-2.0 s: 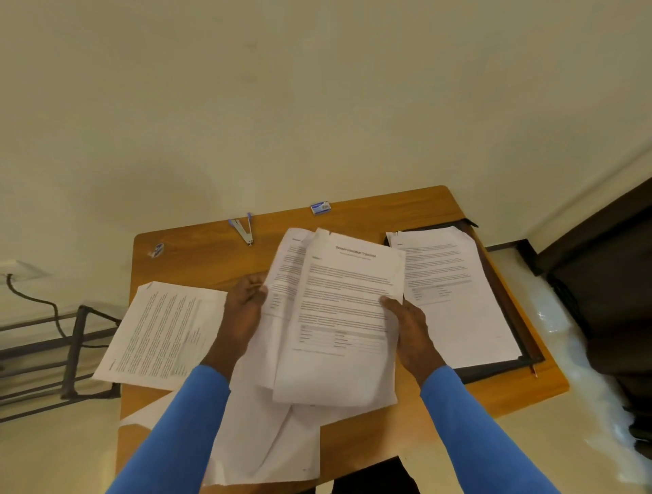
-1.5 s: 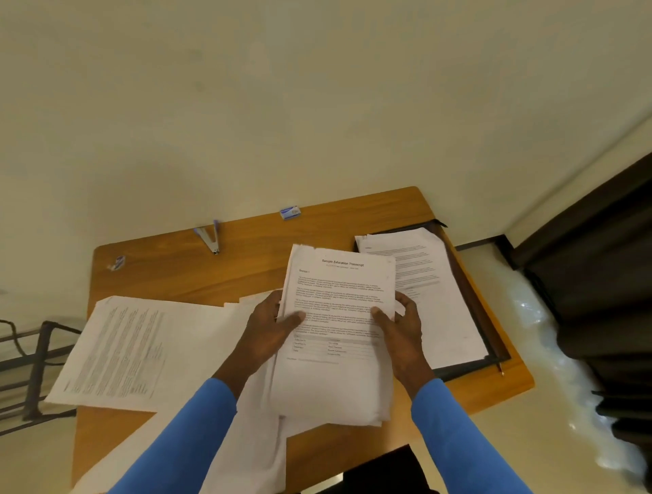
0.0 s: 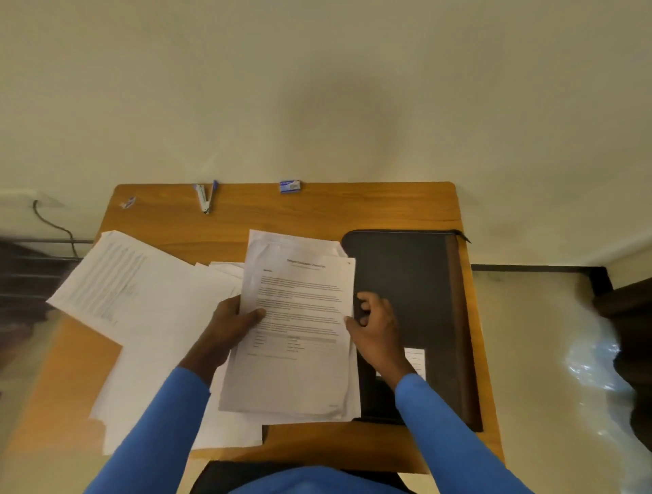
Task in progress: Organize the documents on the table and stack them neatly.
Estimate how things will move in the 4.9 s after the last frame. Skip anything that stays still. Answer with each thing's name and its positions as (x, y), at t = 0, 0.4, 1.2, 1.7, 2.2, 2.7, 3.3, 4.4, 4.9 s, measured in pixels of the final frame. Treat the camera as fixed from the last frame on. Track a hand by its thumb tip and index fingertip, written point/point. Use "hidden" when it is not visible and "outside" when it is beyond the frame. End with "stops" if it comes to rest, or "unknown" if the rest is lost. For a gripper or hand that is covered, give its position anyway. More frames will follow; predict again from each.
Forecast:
stack of printed documents: (293, 328) (250, 334) (239, 324) (234, 324) (239, 327) (243, 325) (235, 318) (241, 326) (245, 326)
left hand: (267, 313)/(264, 308) (218, 311)/(206, 297) (204, 294)/(200, 297) (211, 304)/(204, 300) (226, 313)/(217, 301) (221, 297)/(210, 287) (245, 322)/(252, 316) (225, 301)/(224, 296) (220, 299)/(212, 288)
right hand: (341, 318)/(353, 296) (261, 343)/(266, 318) (249, 332)/(262, 316) (239, 314)/(255, 314) (257, 308)/(260, 306) (260, 309)/(262, 308) (258, 297)/(258, 301) (269, 303)/(274, 308) (265, 304)/(278, 311)

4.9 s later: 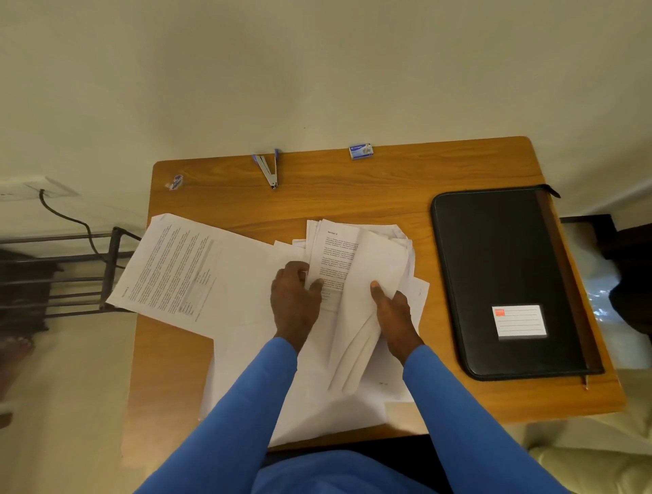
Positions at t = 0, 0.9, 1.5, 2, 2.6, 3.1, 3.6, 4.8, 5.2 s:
left hand: (321, 280)/(308, 269) (347, 282)/(342, 279) (326, 280)/(311, 269) (354, 293)/(356, 287) (320, 275)/(310, 270) (362, 298)/(359, 290) (322, 277)/(310, 270) (335, 288)/(333, 286) (359, 300)/(362, 299)
right hand: (376, 280)/(379, 286) (364, 266)/(358, 269) (367, 276)/(368, 281) (362, 270)/(356, 273) (366, 279)/(366, 280) (361, 275)/(356, 276) (367, 280)/(366, 281) (365, 278)/(365, 280) (357, 279)/(359, 282)

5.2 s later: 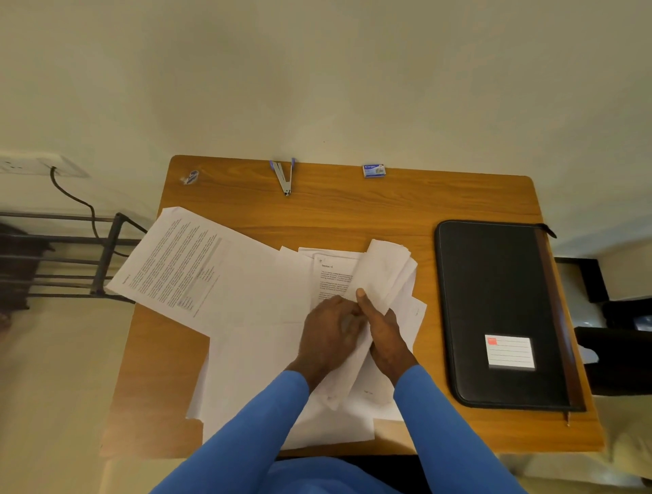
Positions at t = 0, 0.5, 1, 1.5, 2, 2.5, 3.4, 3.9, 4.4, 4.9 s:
stack of printed documents: (365, 320) (358, 322) (377, 328) (370, 329) (367, 329) (360, 323) (357, 316) (355, 320) (355, 319) (348, 312)
left hand: (360, 312)/(362, 313) (319, 294)/(314, 292) (307, 264)/(301, 279) (327, 279)/(321, 282) (309, 288)/(304, 274) (238, 229)/(216, 197) (302, 274)/(286, 239) (293, 262)/(286, 260) (308, 272)/(293, 256) (343, 289)/(327, 275)
right hand: (359, 292)/(360, 295) (372, 296)/(369, 295) (417, 304)/(415, 301) (401, 307)/(405, 308) (397, 310)/(401, 311) (393, 307)/(398, 307) (394, 309)/(399, 310) (394, 309)/(400, 312) (393, 309)/(397, 315) (361, 280)/(342, 288)

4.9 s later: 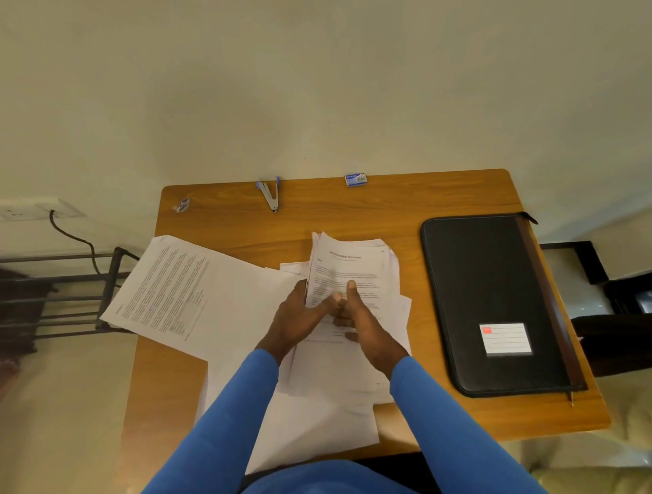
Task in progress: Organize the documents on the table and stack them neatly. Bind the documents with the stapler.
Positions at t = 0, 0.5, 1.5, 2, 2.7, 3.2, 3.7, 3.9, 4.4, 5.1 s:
stack of printed documents: (343, 316) (351, 287) (360, 264) (352, 243) (322, 270) (318, 263) (308, 297) (311, 301) (316, 304) (309, 307)
left hand: (335, 294)/(320, 283) (316, 295)/(317, 274) (305, 286)/(315, 269) (305, 253)/(306, 237) (256, 281)/(248, 252) (268, 290)/(259, 272) (278, 343)/(256, 322) (279, 290)/(245, 263) (313, 234)/(314, 232) (285, 200)/(265, 194)
right hand: (351, 284)/(335, 294) (388, 289)/(392, 267) (396, 289)/(407, 266) (399, 255)/(453, 215) (396, 267)/(394, 252) (384, 275)/(389, 262) (373, 247)/(369, 259) (356, 247)/(357, 259) (342, 241)/(346, 243) (331, 244)/(336, 247)

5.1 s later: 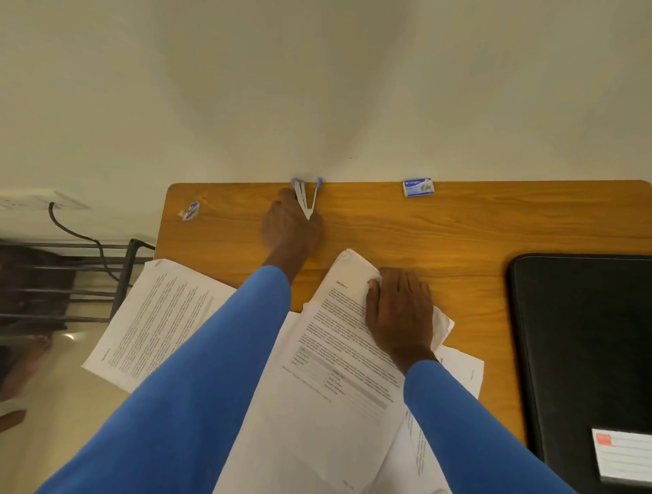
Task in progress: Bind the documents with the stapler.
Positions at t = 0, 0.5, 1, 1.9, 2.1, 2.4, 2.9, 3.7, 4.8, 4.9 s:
silver and blue stapler: (307, 198) (328, 213) (358, 260) (361, 242) (367, 263) (308, 274) (298, 268) (365, 226) (354, 269) (355, 267)
left hand: (319, 213)/(293, 201) (327, 219)/(344, 226) (364, 265)/(371, 248) (353, 247)/(366, 242) (353, 248)/(366, 251) (363, 282)/(371, 256) (302, 284)/(299, 263) (363, 232)/(361, 231) (355, 274)/(361, 265) (357, 272)/(363, 264)
right hand: (377, 282)/(383, 283) (375, 282)/(382, 283) (381, 279)/(382, 281) (376, 280)/(380, 280) (377, 281)/(381, 282) (378, 281)/(381, 282) (377, 281)/(380, 280) (377, 281)/(381, 281) (364, 284)/(381, 271) (365, 283)/(381, 270)

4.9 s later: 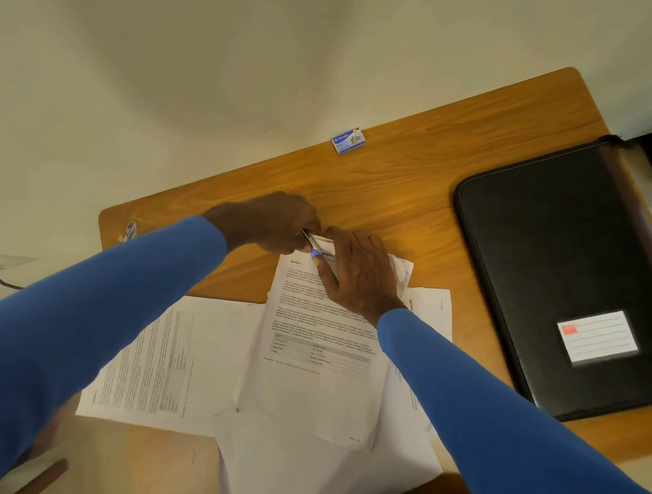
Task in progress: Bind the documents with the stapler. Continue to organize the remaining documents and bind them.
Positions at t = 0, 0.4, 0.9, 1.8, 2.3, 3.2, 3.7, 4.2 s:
stack of printed documents: (320, 341) (322, 338) (342, 311) (453, 238) (459, 237) stops
silver and blue stapler: (310, 240) (254, 218) (216, 225) stops
printed paper sheet: (410, 397) (410, 397) (410, 397) (410, 397) (375, 345) outside stops
blank white paper sheet: hidden hidden (326, 479) (343, 473) (314, 426) hidden hidden hidden
left hand: (310, 245)/(316, 234) (263, 235)/(254, 206) (289, 299)/(296, 279) (341, 397)/(311, 372) (299, 455)/(252, 429) (216, 448)/(211, 414) (243, 473)/(226, 418) (241, 466)/(215, 412)
right hand: (320, 253)/(334, 236) (330, 252)/(334, 242) (381, 253)/(404, 219) (497, 282)/(504, 252) (363, 408)/(366, 330) (287, 492)/(274, 439) (356, 430)/(356, 399) (385, 424)/(352, 398)

